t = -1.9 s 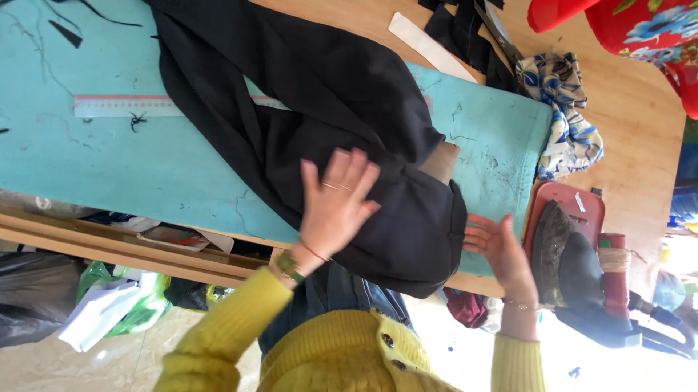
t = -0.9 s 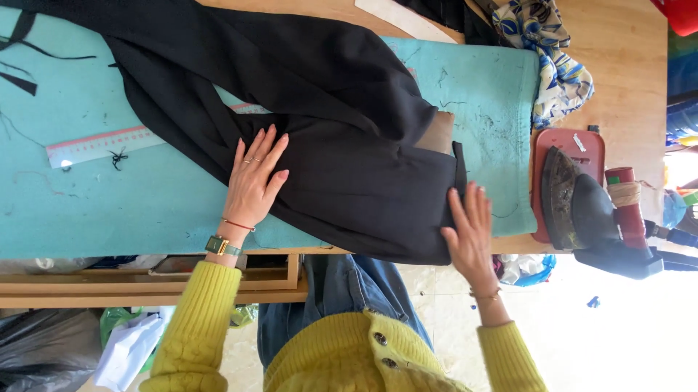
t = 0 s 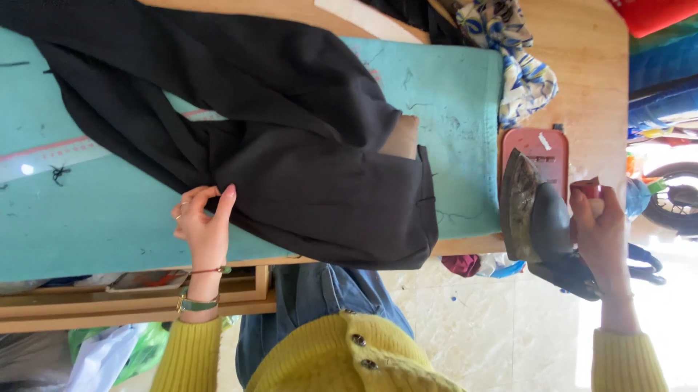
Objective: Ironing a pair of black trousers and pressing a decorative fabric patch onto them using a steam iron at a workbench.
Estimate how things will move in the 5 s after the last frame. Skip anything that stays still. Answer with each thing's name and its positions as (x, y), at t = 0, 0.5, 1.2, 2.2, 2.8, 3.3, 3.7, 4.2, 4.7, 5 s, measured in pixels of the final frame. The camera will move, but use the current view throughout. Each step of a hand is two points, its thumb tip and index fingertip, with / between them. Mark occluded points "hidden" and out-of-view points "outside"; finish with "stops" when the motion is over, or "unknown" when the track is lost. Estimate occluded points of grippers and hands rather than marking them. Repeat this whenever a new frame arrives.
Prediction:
black trousers: (284, 131) (264, 131) (260, 128) (259, 131) (263, 132) (264, 131) (262, 131) (267, 131) (263, 130) (270, 133)
steam iron with red handle: (551, 221) (396, 237) (412, 248) (422, 235) (415, 232) (357, 231) (419, 261) (546, 220) (550, 191) (550, 191)
left hand: (233, 193)/(228, 199) (234, 192)/(228, 200) (230, 189)/(224, 199) (226, 187)/(219, 198) (225, 188)/(220, 198) (223, 188)/(220, 198) (223, 189)/(219, 198) (220, 192)/(217, 200) (206, 174)/(193, 168) (221, 128)/(178, 111)
right hand: (575, 198)/(576, 207) (389, 242)/(410, 216) (405, 261)/(428, 237) (413, 250)/(435, 224) (407, 245)/(426, 220) (339, 255)/(365, 225) (414, 282)/(426, 246) (565, 192)/(563, 196) (538, 155)/(547, 139) (427, 152)/(417, 146)

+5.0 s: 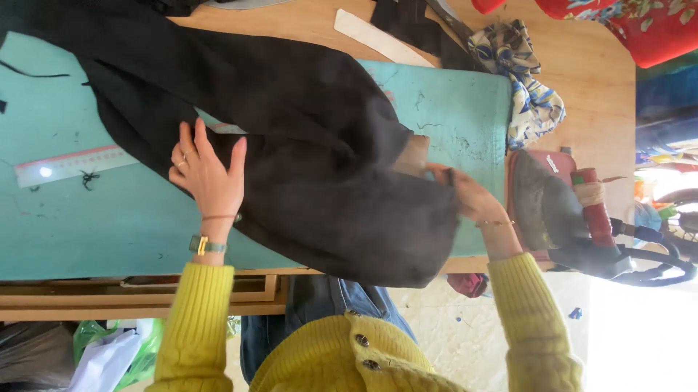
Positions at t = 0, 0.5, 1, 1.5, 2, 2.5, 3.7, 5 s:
black trousers: (289, 147) (289, 148) (221, 129) (241, 143) (224, 130) hidden (162, 110) (202, 144)
steam iron with red handle: (562, 212) (562, 212) (562, 212) (562, 212) (562, 212) (562, 212) (562, 212) (472, 250)
brown tailor's pressing pad: (412, 156) (411, 172) (432, 198) (416, 208) (416, 208) (402, 206) (338, 200) (335, 183)
left hand: (245, 141)/(206, 125) (244, 133)/(232, 140) (35, 57)/(23, 72) (72, 120)/(29, 115) outside unknown
right hand: (438, 171)/(428, 164) (411, 171)/(423, 142) (506, 164)/(497, 157) (460, 211)/(449, 212) (327, 250)/(329, 216) (382, 205)/(382, 190) (374, 196)/(397, 164) (485, 244)/(503, 233)

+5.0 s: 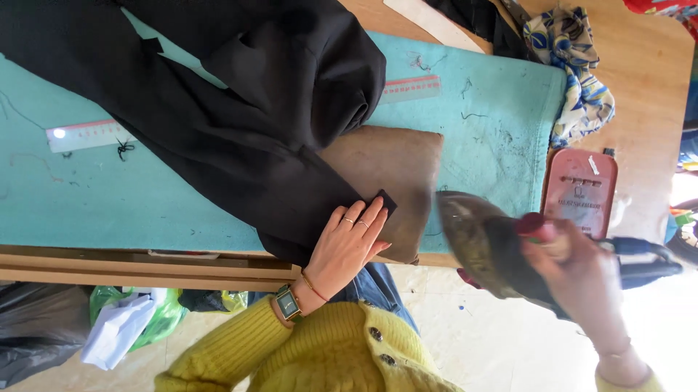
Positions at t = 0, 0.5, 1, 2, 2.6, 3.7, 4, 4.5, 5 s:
black trousers: (245, 120) (249, 128) (244, 120) (249, 119) (255, 111) (263, 130) (242, 125) (143, 109) (154, 101)
steam iron with red handle: (510, 250) (437, 229) (433, 231) (429, 229) (434, 247) (588, 232) stops
left hand: (390, 243)/(384, 210) (361, 220)/(358, 206) (331, 184)/(340, 163) (324, 185)/(335, 164) (324, 186)/(337, 165) (324, 266)/(329, 254) (275, 265)/(281, 248) (188, 216)/(195, 189) (209, 158)/(230, 147)
right hand: (528, 246)/(547, 236) (438, 236)/(471, 213) (435, 239)/(471, 223) (432, 232)/(465, 215) (433, 267)/(462, 246) (545, 197)/(584, 154) (346, 227)/(331, 209) (262, 107)/(263, 105) (212, 71)/(219, 86)

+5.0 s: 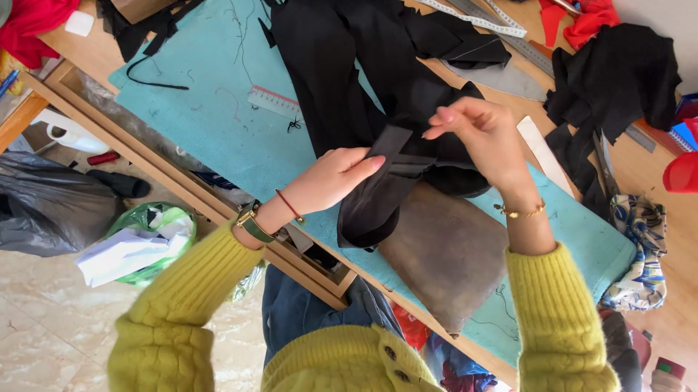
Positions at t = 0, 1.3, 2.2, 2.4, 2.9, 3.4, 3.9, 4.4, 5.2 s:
black trousers: (365, 109) (407, 133) (406, 149) (395, 147) (404, 125) (357, 23) (400, 167) (415, 166) (416, 159)
steam iron with red handle: (627, 359) (627, 359) (627, 359) (627, 359) (627, 359) (627, 359) (627, 359) (627, 359) (635, 379)
left hand: (377, 163)/(383, 163) (424, 114)/(381, 57) (434, 276)/(429, 273) (453, 326)/(451, 304) (389, 205)/(361, 197) unknown
right hand: (435, 114)/(426, 124) (498, 211)/(489, 215) (509, 139)/(492, 157) (469, 126)/(460, 148) (467, 35)/(466, 51) outside (530, 217)/(527, 222) (453, 308)/(459, 272) (667, 375)/(658, 384)

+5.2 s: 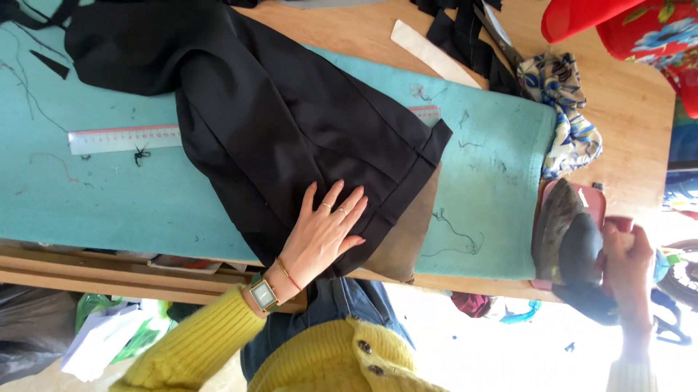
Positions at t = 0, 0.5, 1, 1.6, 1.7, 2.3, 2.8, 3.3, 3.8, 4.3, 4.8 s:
black trousers: (289, 131) (282, 126) (281, 123) (291, 121) (293, 122) (293, 119) (297, 120) (301, 123) (295, 135) (278, 133) (239, 93)
steam iron with red handle: (580, 248) (438, 244) (423, 249) (452, 273) (456, 274) (461, 258) (501, 182) (556, 240) (588, 243) (573, 246) (573, 246)
left hand: (365, 239)/(366, 197) (352, 218)/(353, 188) (343, 208)/(349, 184) (367, 234)/(380, 208) (367, 234)/(378, 209) (358, 211)/(358, 183) (350, 211)/(362, 176) (350, 216)/(356, 182) (308, 283)/(304, 276) (254, 256)/(261, 242) (267, 196)/(263, 180)
right hand: (612, 226)/(609, 237) (450, 256)/(469, 239) (433, 265)/(455, 245) (456, 294)/(477, 273) (460, 296)/(481, 274) (460, 276)/(478, 253) (489, 149)/(504, 168) (575, 208)/(575, 225) (619, 216)/(633, 223) (373, 251)/(333, 263) (390, 68)/(370, 71)

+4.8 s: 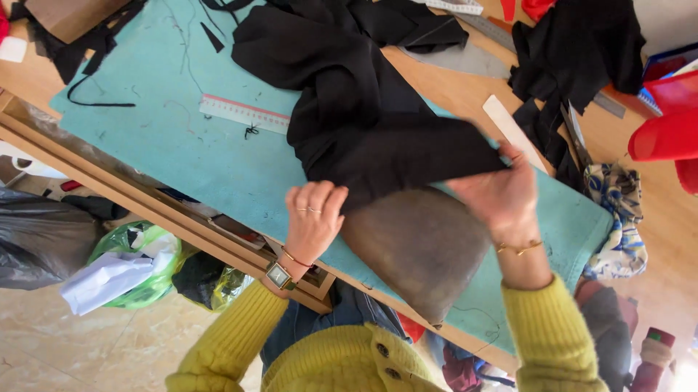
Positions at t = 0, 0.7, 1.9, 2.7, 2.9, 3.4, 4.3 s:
black trousers: (360, 114) (389, 58) (386, 167) (386, 167) (388, 165) (384, 169) (388, 164)
steam iron with red handle: (613, 343) (613, 343) (613, 343) (608, 357) (563, 336) (489, 291) (465, 286)
left hand: (337, 205)/(345, 190) (219, 42)/outside (418, 242)/(433, 215) (397, 231)/(417, 209) (397, 229)/(415, 209) (390, 228)/(414, 209) (391, 225)/(416, 208)
right hand: (498, 137)/(476, 133) outside (427, 290)/(443, 248) (649, 348)/(643, 364) (595, 332)/(595, 325) (489, 297)/(510, 290) (463, 302)/(486, 288)

